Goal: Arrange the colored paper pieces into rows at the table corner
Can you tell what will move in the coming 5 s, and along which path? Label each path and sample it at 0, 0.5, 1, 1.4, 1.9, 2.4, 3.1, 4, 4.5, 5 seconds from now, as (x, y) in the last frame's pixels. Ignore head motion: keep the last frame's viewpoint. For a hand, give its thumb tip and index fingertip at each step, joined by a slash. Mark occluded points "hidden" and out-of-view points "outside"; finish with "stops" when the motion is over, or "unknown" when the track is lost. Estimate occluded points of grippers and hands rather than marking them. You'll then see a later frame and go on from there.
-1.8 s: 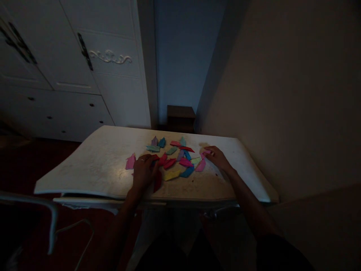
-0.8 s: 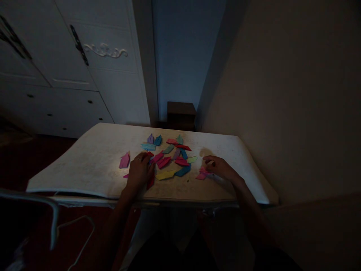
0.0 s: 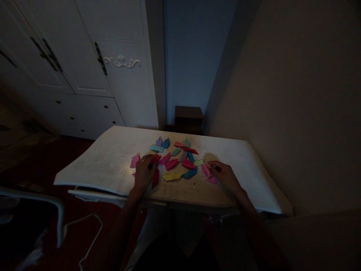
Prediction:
red folded paper: (156, 159) (164, 155) (173, 153) (179, 152) stops
blue folded paper: hidden hidden (150, 163) (150, 163) hidden hidden (145, 165) (151, 161) (152, 161) (155, 153)
left hand: (157, 162)/(158, 156) (163, 159)/(165, 155) (180, 157)/(183, 155) (177, 151)/(178, 152) (168, 172)/(163, 157) (160, 167)/(160, 159) (126, 163)/(129, 161) (114, 175)/(118, 172) (132, 161)/(130, 156) (129, 158)/(128, 154)
right hand: (209, 166)/(207, 164) (216, 169)/(213, 167) (216, 170)/(211, 169) (216, 170)/(212, 169) (207, 175)/(206, 165) (188, 164)/(187, 154) (148, 170)/(145, 160) (151, 167)/(149, 156) (152, 167)/(149, 155) (158, 156)/(155, 144)

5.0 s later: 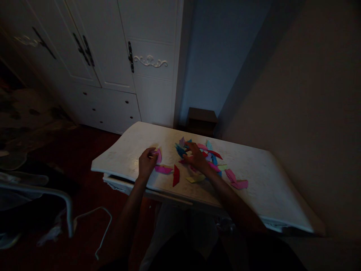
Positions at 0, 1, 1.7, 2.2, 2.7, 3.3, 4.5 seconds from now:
mint green folded paper: (209, 145) (209, 145) (209, 145) (209, 145) (204, 143) (184, 139) (192, 141)
red folded paper: (176, 175) (176, 175) (178, 161) hidden hidden hidden hidden
pink folded paper: (158, 156) (164, 173) hidden hidden (168, 152) (138, 155) (137, 157)
salmon pink folded paper: (231, 176) (231, 176) (229, 173) hidden hidden hidden (196, 171)
blue folded paper: (181, 151) (191, 154) (191, 154) hidden hidden (160, 149) (163, 150)
blue folded paper: (213, 177) (213, 177) (213, 177) (209, 175) (207, 175) (180, 167) (178, 171)
magenta folded paper: (195, 164) (195, 164) (195, 164) (195, 164) (191, 165) (168, 158) (168, 158)
left hand: (157, 154)/(155, 149) (162, 172)/(161, 167) (184, 165)/(177, 153) (194, 152)/(189, 139) (193, 156)/(187, 142) (165, 149)/(158, 140) (156, 148)/(159, 145)
right hand: (185, 155)/(183, 143) (196, 157)/(194, 150) (226, 175)/(228, 165) (203, 160)/(206, 150) (197, 156)/(200, 148) (176, 149)/(179, 143) (181, 151)/(182, 149)

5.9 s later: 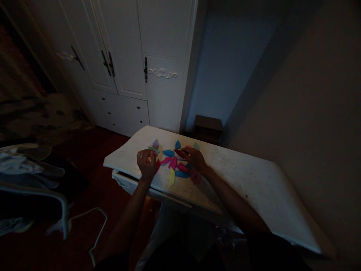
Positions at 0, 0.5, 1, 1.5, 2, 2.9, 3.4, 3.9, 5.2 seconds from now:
red folded paper: (179, 153) (163, 162) hidden hidden hidden hidden hidden (157, 161) (157, 161)
left hand: (152, 152)/(155, 154) (158, 157)/(159, 159) (167, 164)/(164, 170) (166, 162)/(167, 160) (161, 160)/(162, 157) (167, 162)/(167, 158) (160, 158)/(161, 156) (173, 180)/(173, 169) (171, 162)/(173, 160)
right hand: (181, 153)/(179, 152) (165, 167)/(163, 165) (178, 162)/(176, 161) (175, 155)/(174, 154) (192, 154)/(191, 152) (199, 158)/(197, 157) (198, 164)/(197, 155) (196, 177)/(195, 158) (190, 171)/(187, 166)

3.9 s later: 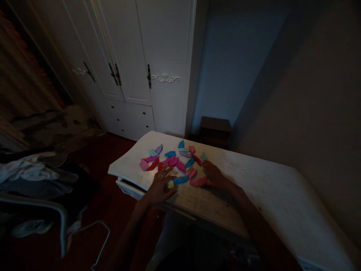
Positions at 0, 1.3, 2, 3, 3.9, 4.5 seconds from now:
yellow folded paper: (171, 184) hidden hidden (164, 169) stops
magenta folded paper: (173, 162) (175, 163) (175, 171) (180, 177) stops
left hand: (176, 189)/(176, 177) (175, 169)/(176, 166) (174, 178)/(175, 170) (177, 183)/(179, 176) (179, 164)/(180, 158) unknown
right hand: (201, 185)/(200, 163) (194, 179)/(190, 174) (194, 180)/(190, 170) (188, 170)/(187, 163) (194, 168)/(194, 165) (195, 169)/(194, 164)

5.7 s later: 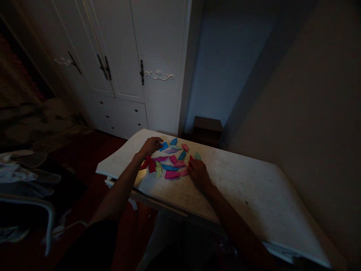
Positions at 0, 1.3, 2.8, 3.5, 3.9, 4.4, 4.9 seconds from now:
mint green folded paper: (198, 157) (197, 159) (192, 161) (194, 157) (201, 154) (201, 154) (205, 153)
blue folded paper: (164, 146) hidden (177, 151) stops
left hand: (162, 146)/(163, 142) (176, 156)/(178, 153) (202, 181)/(204, 183) stops
right hand: (189, 166)/(188, 164) (195, 162)/(195, 157) (199, 160)/(196, 159) (195, 163)/(196, 154) (201, 160)/(203, 153) (201, 159)/(202, 154) (205, 160)/(205, 154)

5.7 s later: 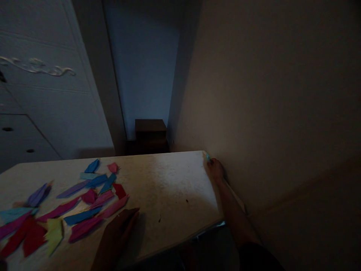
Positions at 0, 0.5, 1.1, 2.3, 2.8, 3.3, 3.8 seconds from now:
red folded paper: (16, 239) (16, 239) (16, 239) (22, 235) (23, 239) (19, 241) (13, 246)
red folded paper: (34, 238) (34, 238) (34, 238) (34, 238) (34, 238) (37, 240) (25, 240)
left hand: (137, 215)/(139, 211) (137, 213)/(137, 210) (137, 213)/(140, 210) (42, 244)/(26, 233) (35, 239)/(35, 242) (18, 252)/(15, 253) (8, 256)/(9, 249)
right hand: (208, 162)/(208, 162) (208, 161)/(208, 160) (204, 164)/(203, 157) (175, 192)/(179, 199) stops

